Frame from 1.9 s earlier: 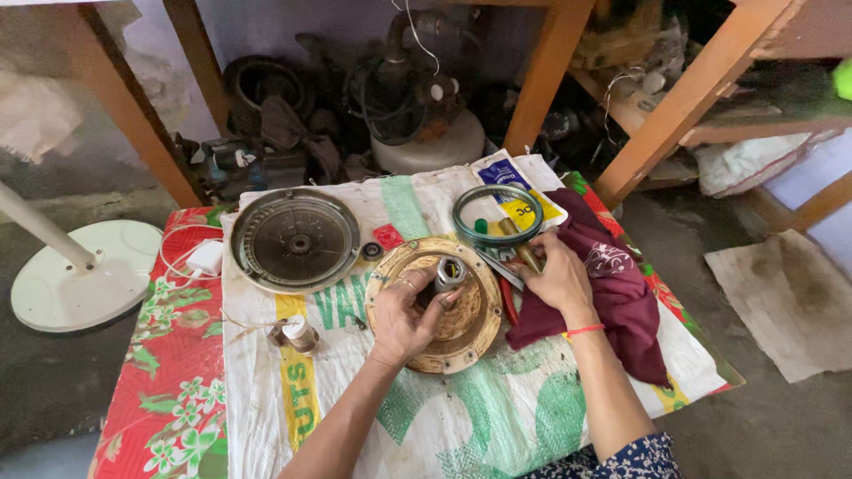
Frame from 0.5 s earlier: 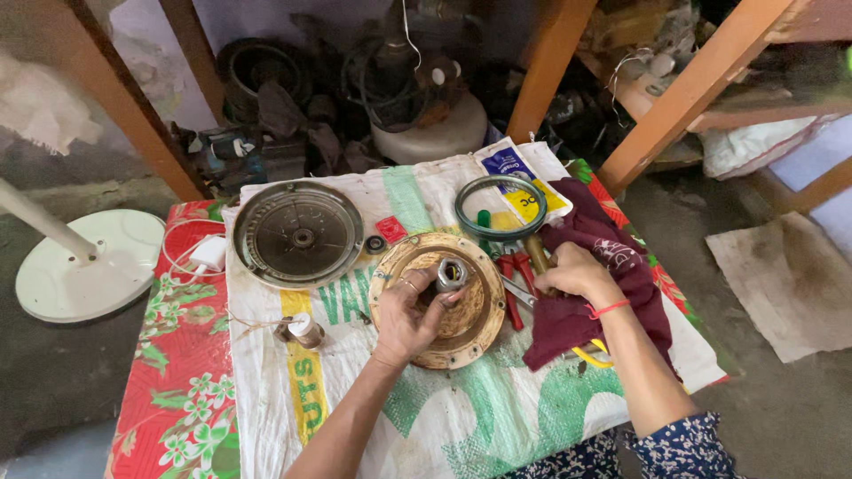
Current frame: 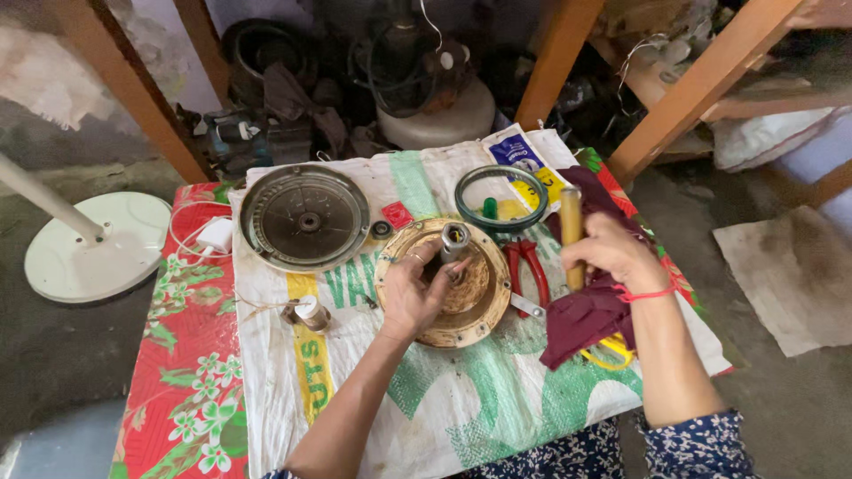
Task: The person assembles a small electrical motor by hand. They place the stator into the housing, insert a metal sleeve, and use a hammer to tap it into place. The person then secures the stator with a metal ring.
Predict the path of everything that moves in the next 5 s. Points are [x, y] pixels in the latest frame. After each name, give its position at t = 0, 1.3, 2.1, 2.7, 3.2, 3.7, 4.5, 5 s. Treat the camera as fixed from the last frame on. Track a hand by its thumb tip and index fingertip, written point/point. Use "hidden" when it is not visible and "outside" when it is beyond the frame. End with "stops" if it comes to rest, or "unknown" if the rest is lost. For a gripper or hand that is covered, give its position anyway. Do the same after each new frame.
wooden-handled hammer: [571, 229] [582, 279] [533, 214] [532, 207] [540, 223] [536, 257] [519, 239] [506, 237]
grey metal sleeve: [453, 245] [445, 229] [446, 234] [448, 231] [442, 232] [439, 235] [442, 234] [443, 243]
right hand: [566, 261]/[569, 252] [563, 285]/[563, 251] [534, 234]/[519, 192] [543, 226]/[523, 189] [551, 246]/[543, 204] [538, 274]/[543, 236] [530, 261]/[525, 243] [521, 251]/[506, 219]

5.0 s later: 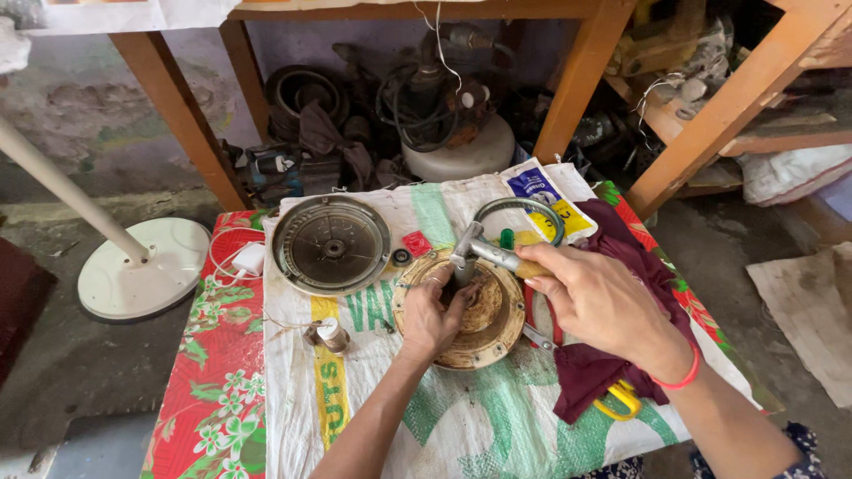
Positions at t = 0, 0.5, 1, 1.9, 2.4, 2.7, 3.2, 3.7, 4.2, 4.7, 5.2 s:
wooden-handled hammer: [522, 266] [547, 239] [523, 266] [537, 247] [522, 265] [573, 214] [545, 246] [530, 253] [555, 232] [520, 272] [526, 264]
right hand: [537, 280]/[523, 249] [567, 263]/[546, 231] [539, 280]/[525, 254] [552, 264]/[538, 235] [536, 277]/[520, 248] [569, 242]/[564, 212] [557, 266]/[542, 235] [547, 267]/[531, 236] [564, 251]/[554, 220] [541, 291]/[522, 260] [551, 275]/[529, 244]

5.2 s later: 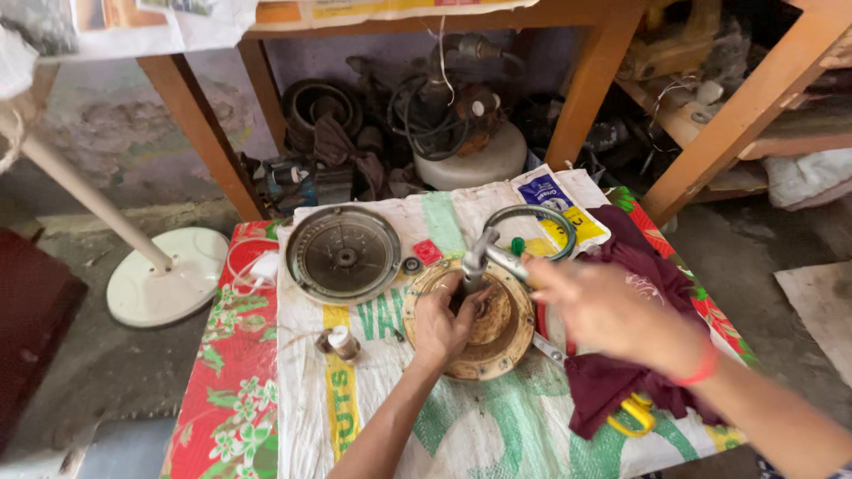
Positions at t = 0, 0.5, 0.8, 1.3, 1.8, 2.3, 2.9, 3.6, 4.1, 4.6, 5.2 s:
wooden-handled hammer: [528, 274] [519, 287] [530, 270] [546, 248] [520, 280] [524, 285] [517, 280] [566, 231] [572, 248] [584, 270] [568, 327]
grey metal sleeve: [473, 275] [462, 287] [468, 281] [469, 276] [462, 287] [469, 288] [464, 284] [474, 277] [468, 280] [448, 291] [460, 278]
left hand: [475, 296]/[471, 280] [468, 296]/[465, 285] [470, 298]/[466, 278] [473, 295]/[469, 278] [476, 298]/[464, 290] [479, 302]/[469, 293] [478, 290]/[468, 266] [470, 294]/[471, 272] [465, 299]/[467, 276] [417, 275]/[407, 266] [429, 293]/[412, 275]
right hand: [553, 285]/[530, 254] [553, 312]/[524, 279] [564, 289]/[526, 250] [564, 275]/[541, 242] [539, 307]/[516, 269] [549, 295]/[525, 262] [541, 303]/[517, 269] [579, 257]/[565, 217] [578, 262]/[579, 229] [578, 286]/[603, 269] [451, 302]/[446, 285]

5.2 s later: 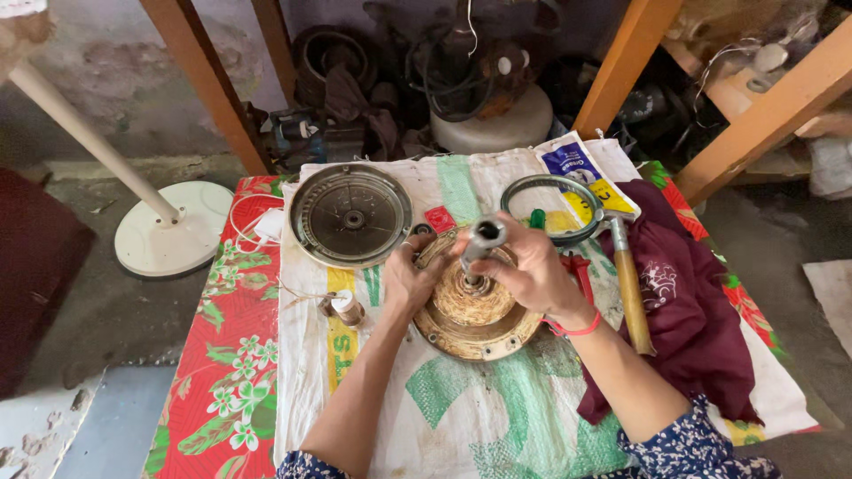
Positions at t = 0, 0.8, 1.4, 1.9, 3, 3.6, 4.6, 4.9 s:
grey metal sleeve: [482, 242] [579, 219] [586, 253] [591, 263] stops
round motor housing with stator: [475, 293] [480, 295] [481, 293] [478, 295] [482, 294] [495, 263] [492, 271] [492, 271]
left hand: [446, 257]/[429, 237] [456, 254]/[436, 243] [458, 252]/[435, 240] [450, 255]/[436, 239] [462, 255]/[434, 243] [452, 256]/[429, 212] [445, 284]/[451, 236] [425, 293]/[426, 248]
right hand: [472, 268]/[468, 248] [586, 230]/[599, 211] [585, 278]/[611, 258] [468, 280]/[461, 264] [522, 304]/[522, 272] [529, 291]/[558, 237] [543, 291]/[541, 275] [542, 290]/[540, 276]

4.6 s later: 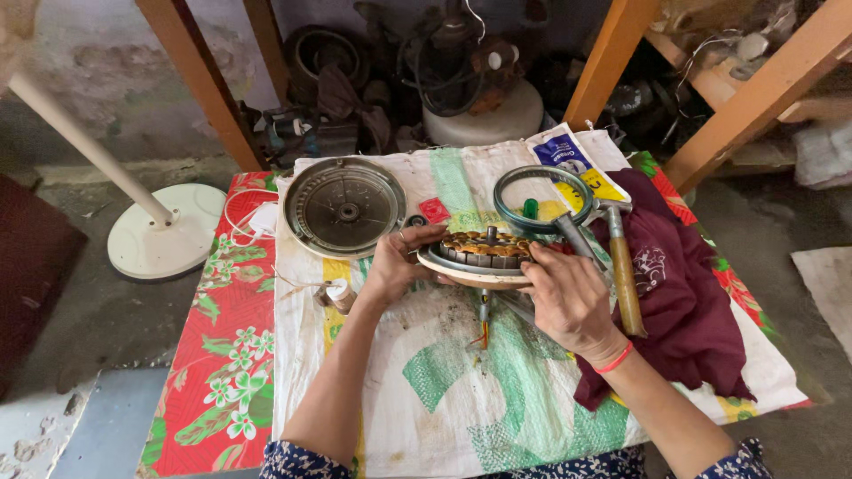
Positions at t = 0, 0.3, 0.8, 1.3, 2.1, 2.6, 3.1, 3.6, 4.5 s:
round motor housing with stator: [485, 258] [485, 259] [484, 260] [482, 251] [470, 245] [471, 249] [459, 247] [466, 247] [473, 243]
blue-green metal ring: [543, 200] [543, 200] [543, 200] [543, 200] [543, 200] [543, 200] [543, 200] [546, 200] [527, 145]
left hand: [440, 276]/[444, 228] [420, 285]/[420, 242] [399, 234]/[459, 256] [424, 263]/[442, 264] [421, 279]/[427, 278] [419, 274]/[434, 268] [403, 266]/[422, 248] [401, 251]/[432, 237] [391, 241]/[434, 226]
right hand: [535, 276]/[532, 260] [533, 276]/[531, 261] [529, 278]/[530, 260] [531, 282]/[532, 277] [513, 283]/[485, 265] [512, 292]/[486, 261] [606, 184]/[598, 166] [597, 231]/[574, 213] [567, 204]/[575, 180]

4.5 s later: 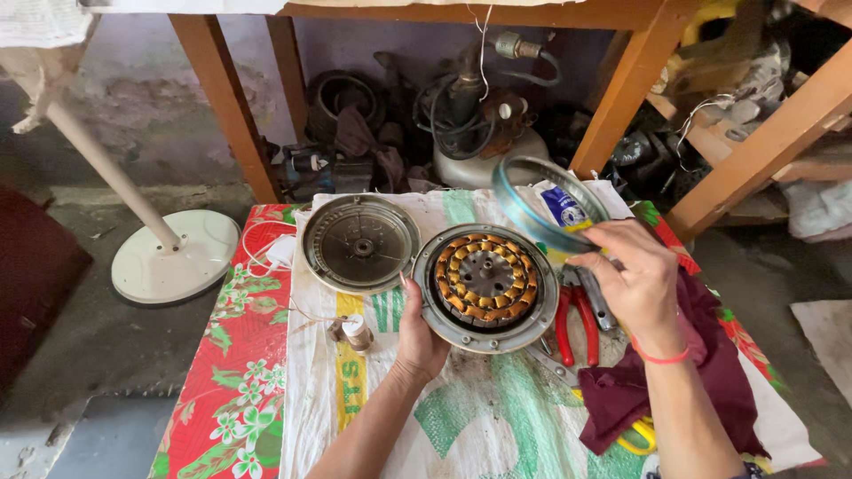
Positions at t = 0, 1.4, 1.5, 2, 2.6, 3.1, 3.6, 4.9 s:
blue-green metal ring: [550, 204] [602, 234] [636, 239] [593, 312] [584, 315] stops
right hand: [579, 255]/[587, 233] [644, 281]/[655, 257] [674, 290]/[685, 274] [651, 306]/[634, 309] [563, 307]/[571, 286] [483, 333]/[490, 318] [485, 324]/[491, 317] [514, 335]/[516, 304]

